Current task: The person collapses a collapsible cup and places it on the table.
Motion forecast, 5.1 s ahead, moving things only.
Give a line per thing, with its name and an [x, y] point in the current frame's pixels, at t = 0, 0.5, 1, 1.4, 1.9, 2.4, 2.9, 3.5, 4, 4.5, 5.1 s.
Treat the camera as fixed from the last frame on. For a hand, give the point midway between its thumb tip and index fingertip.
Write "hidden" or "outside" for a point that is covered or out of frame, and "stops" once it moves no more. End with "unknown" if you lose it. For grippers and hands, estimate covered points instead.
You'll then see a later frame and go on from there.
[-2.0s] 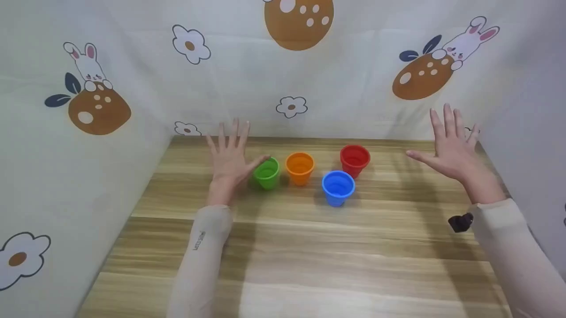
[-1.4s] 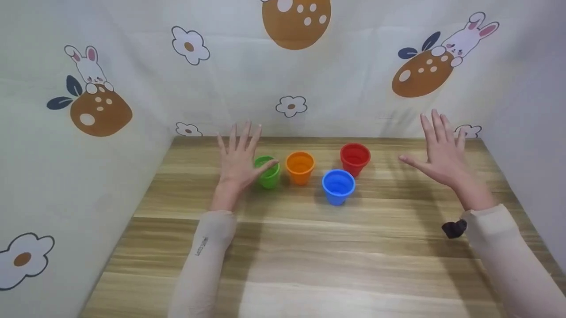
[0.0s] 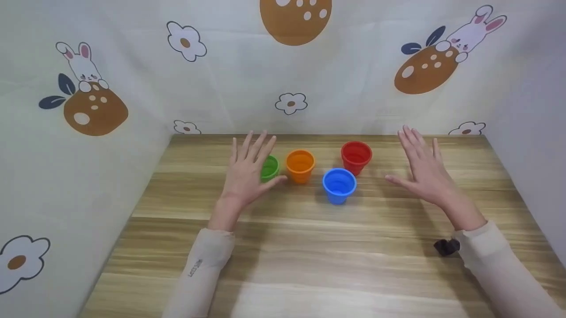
left hand: [277, 159] [283, 165] [293, 172] [302, 178] [312, 186] [320, 188] [323, 189] [325, 188] stops

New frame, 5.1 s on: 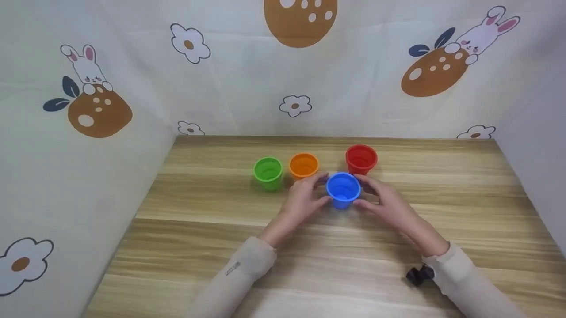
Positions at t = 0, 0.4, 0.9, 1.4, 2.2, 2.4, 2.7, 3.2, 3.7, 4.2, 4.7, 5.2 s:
blue collapsible cup: [343, 190] [342, 190] [342, 190] [341, 190] [342, 190] [342, 190] [343, 189] [342, 189] [341, 190] [339, 192] [340, 196] [341, 204]

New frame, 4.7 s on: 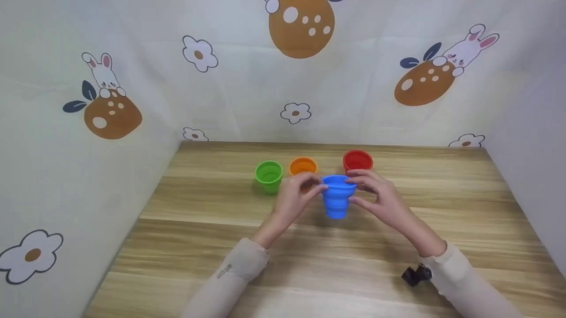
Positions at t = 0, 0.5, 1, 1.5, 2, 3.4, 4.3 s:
blue collapsible cup: [337, 196] [339, 203] [337, 209] [336, 210] [336, 211] [339, 204] [337, 199]
left hand: [322, 187] [323, 188] [334, 199] [334, 202] [332, 201] [332, 193] [327, 189]
right hand: [343, 194] [344, 199] [343, 205] [344, 207] [343, 206] [344, 196] [343, 192]

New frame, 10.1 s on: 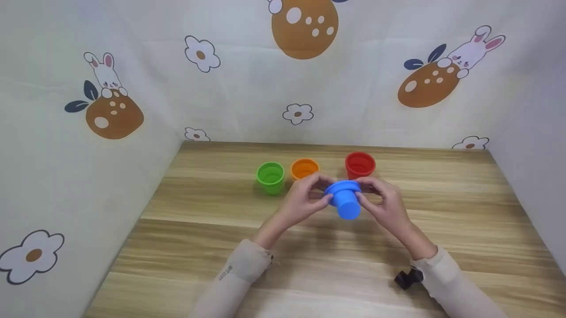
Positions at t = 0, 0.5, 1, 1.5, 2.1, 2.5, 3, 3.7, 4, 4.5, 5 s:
right hand: [351, 191] [351, 190] [351, 190] [353, 190] [352, 189] [339, 196] [344, 195] stops

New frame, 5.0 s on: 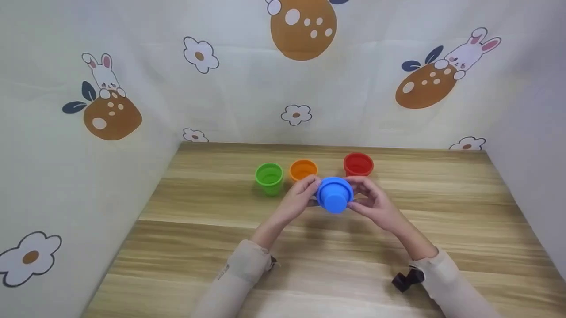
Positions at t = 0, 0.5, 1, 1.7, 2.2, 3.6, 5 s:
left hand: [320, 188] [326, 190] [329, 196] [330, 198] [330, 198] [328, 191] [325, 189]

